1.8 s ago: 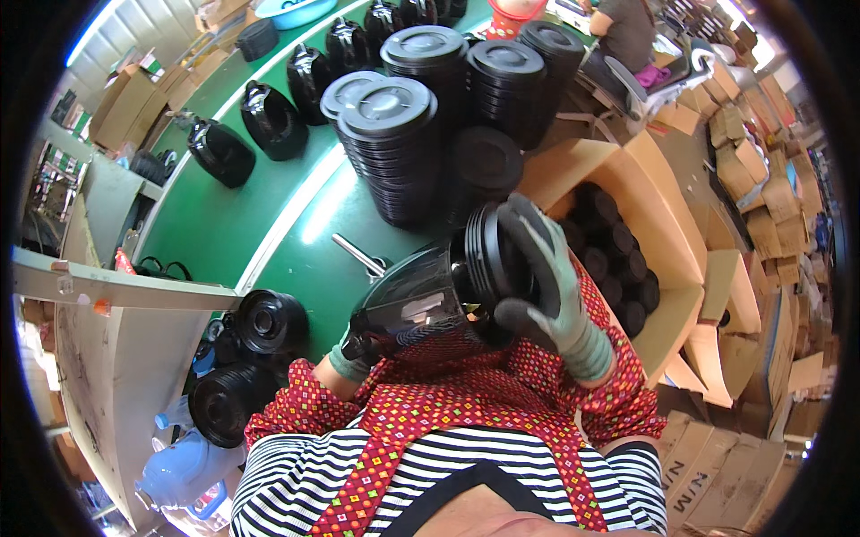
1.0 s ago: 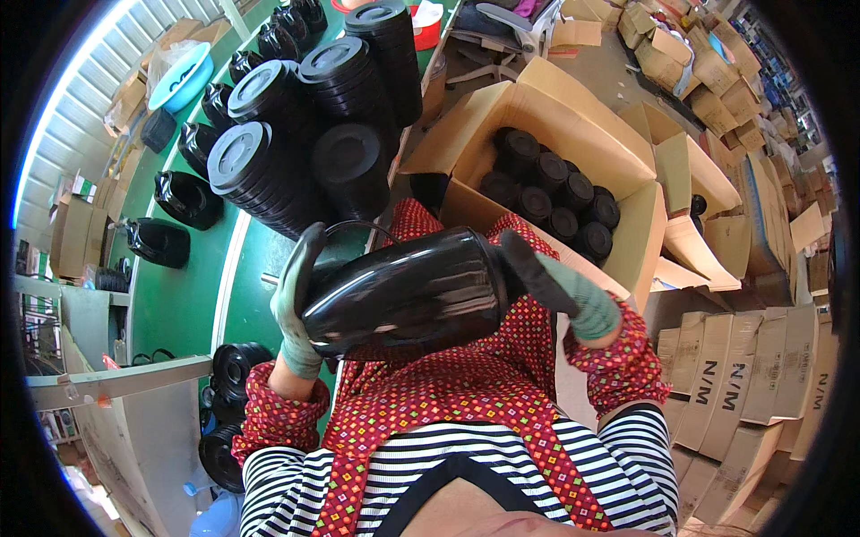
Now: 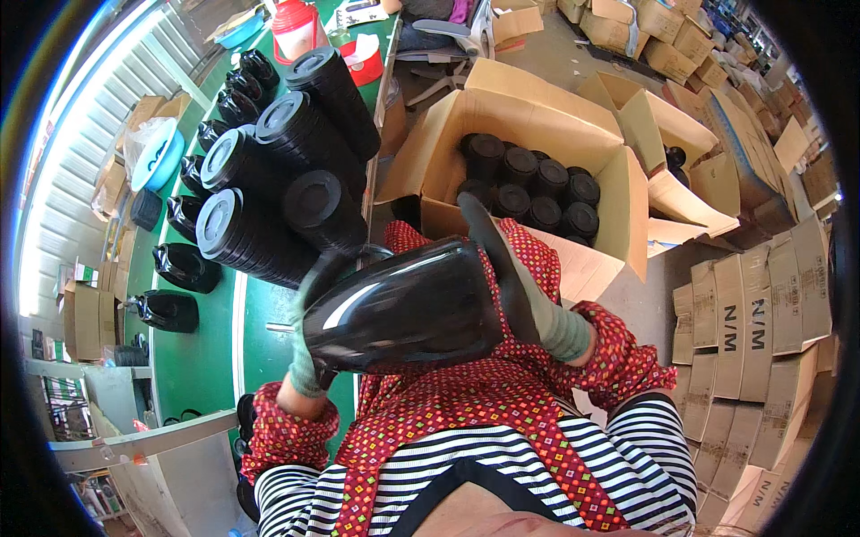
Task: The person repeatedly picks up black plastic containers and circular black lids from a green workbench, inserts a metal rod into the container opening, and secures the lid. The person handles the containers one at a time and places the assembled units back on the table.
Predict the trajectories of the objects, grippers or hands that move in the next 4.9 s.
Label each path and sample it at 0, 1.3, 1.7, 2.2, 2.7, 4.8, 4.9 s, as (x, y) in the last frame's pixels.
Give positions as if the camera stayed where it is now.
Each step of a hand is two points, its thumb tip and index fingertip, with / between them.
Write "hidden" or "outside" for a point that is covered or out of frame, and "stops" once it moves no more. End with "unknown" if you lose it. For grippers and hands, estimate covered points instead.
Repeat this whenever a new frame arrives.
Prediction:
glossy black thermos jug: (403, 309) (405, 307) (476, 272) (467, 328) (455, 335) stops
round black lid: (490, 289) (483, 287) (522, 219) (463, 275) (449, 312) stops
metal T-handle socket wrench: (282, 328) (282, 328) (282, 328) (311, 333) (380, 238) (449, 249) (446, 250)
left hand: (345, 302)/(349, 255) (387, 309)/(403, 282) (413, 347)/(405, 302) (295, 356)/(297, 326) (343, 313)/(358, 269) (420, 283)/(431, 265) (421, 280)/(430, 264)
right hand: (502, 304)/(454, 224) (465, 339)/(459, 258) (504, 206)/(478, 201) (449, 274)/(433, 276) (418, 268)/(383, 232) (470, 309)/(473, 259) (463, 300)/(470, 254)

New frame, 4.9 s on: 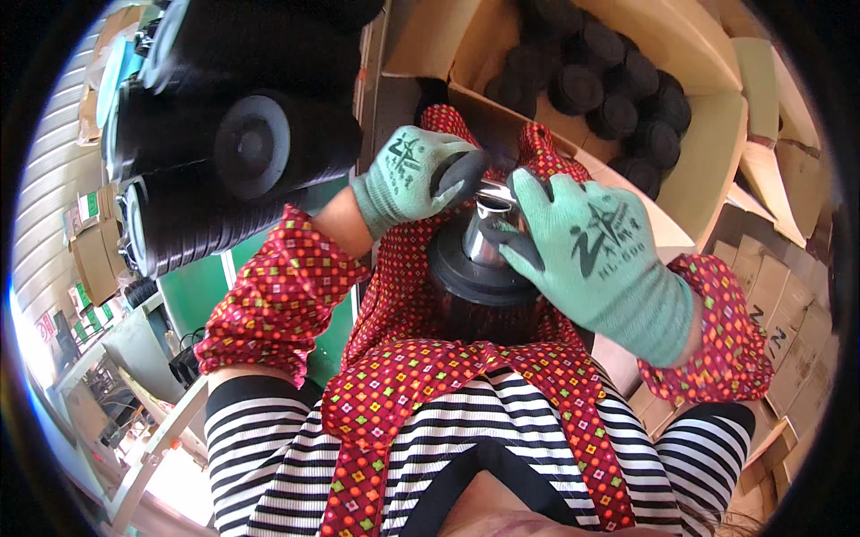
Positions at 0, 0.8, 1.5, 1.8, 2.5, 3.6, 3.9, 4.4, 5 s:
glossy black thermos jug: (486, 302) (479, 288) (326, 320) (198, 293) (183, 207) stops
round black lid: (484, 262) (488, 219) hidden hidden hidden hidden hidden hidden hidden
metal T-handle socket wrench: (493, 204) (321, 232) (286, 309) stops
glossy black thermos jug: hidden hidden hidden (195, 346) (195, 346) (182, 377) (232, 434) (365, 399) (345, 333)
round black lid: (251, 145) (251, 145) (251, 145) (251, 145) (251, 145) (251, 145) (251, 145) (251, 145) (270, 136)
left hand: (454, 187)/(469, 163) (319, 251)/(312, 259) (330, 381)/(309, 357) (217, 314)/(220, 301) (210, 213)/(200, 224) (222, 312)/(190, 315) (364, 399)/(292, 372) (354, 336)/(350, 281) (352, 313)/(344, 271)
right hand: (503, 242)/(527, 178) (489, 248)/(493, 199) (365, 236)/(331, 241) (360, 230)/(351, 212) (382, 254)/(370, 238) (261, 315)/(243, 255) (227, 356)/(233, 307) (444, 426)/(396, 274) (286, 186)/(258, 116)

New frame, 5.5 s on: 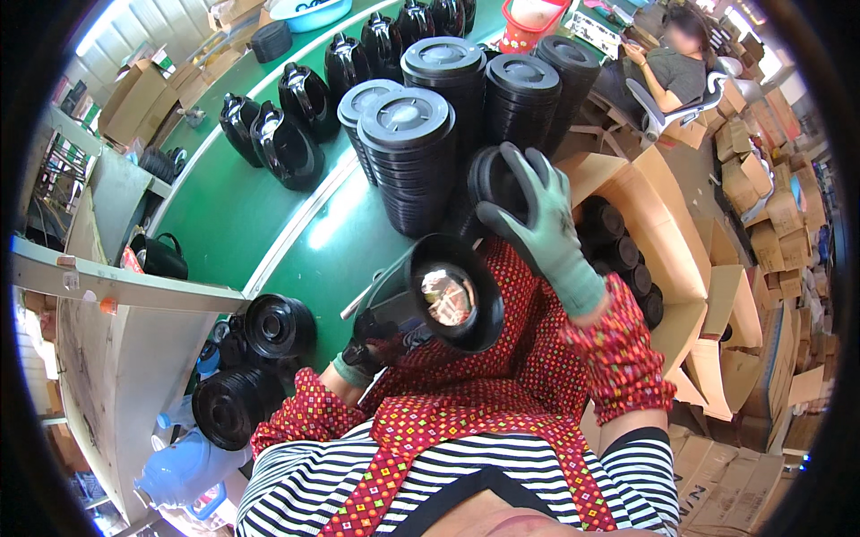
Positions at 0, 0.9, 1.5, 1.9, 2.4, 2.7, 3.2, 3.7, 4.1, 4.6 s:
glossy black thermos jug: (427, 298) (540, 333) (557, 372) (569, 362) (550, 363) (531, 343) (563, 336) (548, 335) (583, 310) (604, 284)
round black lid: (500, 188) (593, 334) (600, 367) (607, 361) (572, 357) (586, 362) (600, 350) (591, 359) (636, 334) (653, 298)
left hand: (411, 307)/(428, 283) (473, 317)/(473, 273) (494, 339)/(510, 307) (499, 333)/(504, 277) (497, 305)/(514, 279) (470, 321)/(485, 289) (475, 289)/(486, 258) (514, 350)/(532, 303) (554, 308)/(556, 284) (571, 278)/(565, 267)
right hand: (486, 218)/(511, 151) (598, 323)/(579, 294) (612, 313)/(578, 298) (623, 333)/(587, 301) (591, 321)/(554, 300) (572, 408)/(598, 324) (609, 330)/(599, 290) (557, 418)/(589, 347) (607, 386)/(624, 345) (636, 324)/(646, 288)

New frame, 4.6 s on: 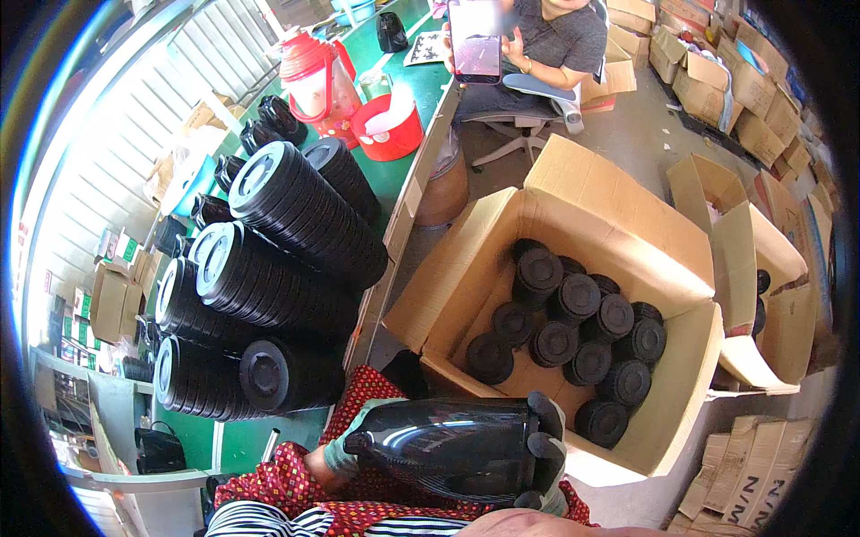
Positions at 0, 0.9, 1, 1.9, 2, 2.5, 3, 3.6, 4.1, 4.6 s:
glossy black thermos jug: (450, 448) (481, 405) (464, 404) (423, 423) (417, 429) (427, 484) (441, 488) (423, 509) (386, 507) (417, 512)
round black lid: (537, 450) (566, 395) hidden hidden hidden hidden hidden hidden hidden (452, 470)
left hand: (406, 447)/(430, 413) (436, 474)/(439, 409) (428, 468)/(430, 406) (415, 464)/(430, 429) (409, 472)/(423, 435) (409, 523)/(432, 491) (432, 524)/(449, 490) (422, 526)/(416, 478) outside/(254, 492) (306, 469)/(264, 427)
right hand: (509, 493)/(529, 430) (572, 405)/(556, 376) (557, 403)/(538, 368) (451, 469)/(435, 433) (440, 477)/(428, 441) (440, 535)/(437, 497) (463, 531)/(449, 491) (428, 457)/(435, 337) (470, 493)/(490, 431) (456, 472)/(458, 454)

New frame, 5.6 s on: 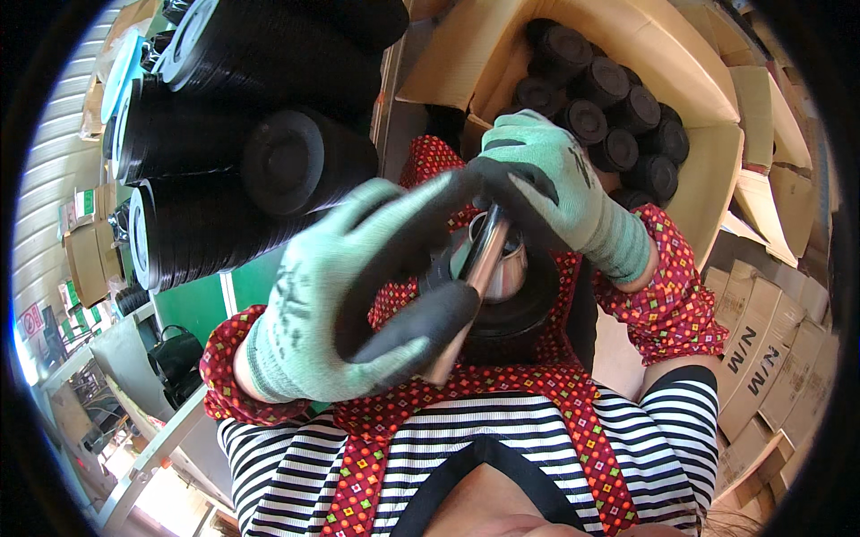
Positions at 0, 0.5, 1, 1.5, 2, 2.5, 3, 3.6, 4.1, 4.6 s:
metal T-handle socket wrench: (484, 262) (489, 251) (494, 241) (499, 231) (492, 268) (459, 201) (453, 183) stops
left hand: (438, 331)/(453, 197) (572, 345)/(609, 298) (552, 344)/(592, 298) (524, 375)/(573, 291) (512, 353)/(561, 262) (478, 270)/(464, 255) (479, 245)/(460, 236) (476, 243)/(454, 228) (474, 243)/(453, 227) (466, 242)/(445, 224)
right hand: (481, 195)/(473, 165) (466, 204)/(442, 190) (471, 218)/(468, 218) (502, 261)/(469, 218) (519, 242)/(486, 205) outside outside stops

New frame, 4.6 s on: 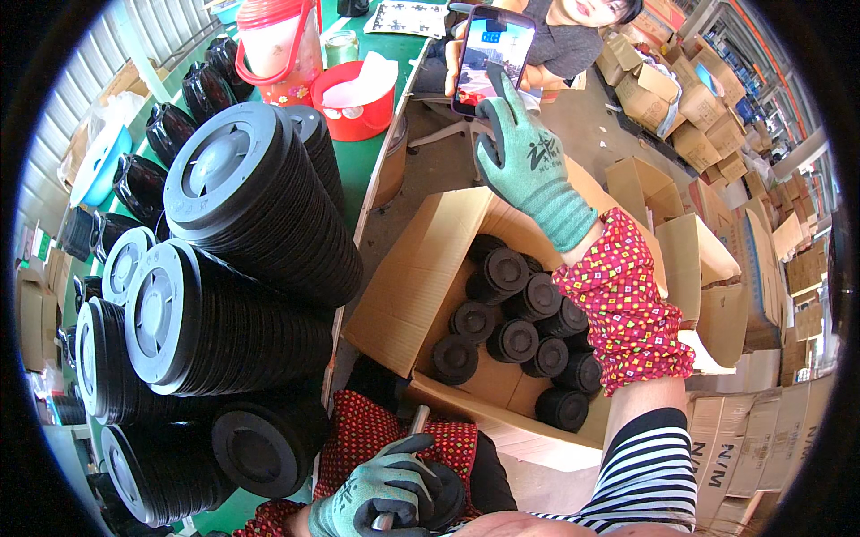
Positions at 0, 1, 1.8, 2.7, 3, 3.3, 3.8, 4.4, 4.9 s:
metal T-handle socket wrench: (404, 465) (409, 480) (434, 525) (432, 524) (433, 522) (420, 524) (429, 515) (430, 504) (292, 458)
round black lid: (434, 493) (434, 493) (434, 493) (434, 493) (434, 493) (434, 493) (434, 493) (434, 493) (455, 458)
left hand: (425, 536)/(404, 520) (438, 530)/(427, 523) outside/(473, 530) outside outside outside/(394, 502) (390, 518)/(395, 495) (395, 490)/(389, 471) (290, 476)/(279, 468)
right hand: (483, 141)/(486, 109) (431, 447)/(406, 440) (425, 483)/(405, 463) (439, 530)/(426, 495) (465, 530)/(433, 492) outside/(423, 500) outside/(454, 504) outside/(457, 496) (470, 490)/(466, 466)

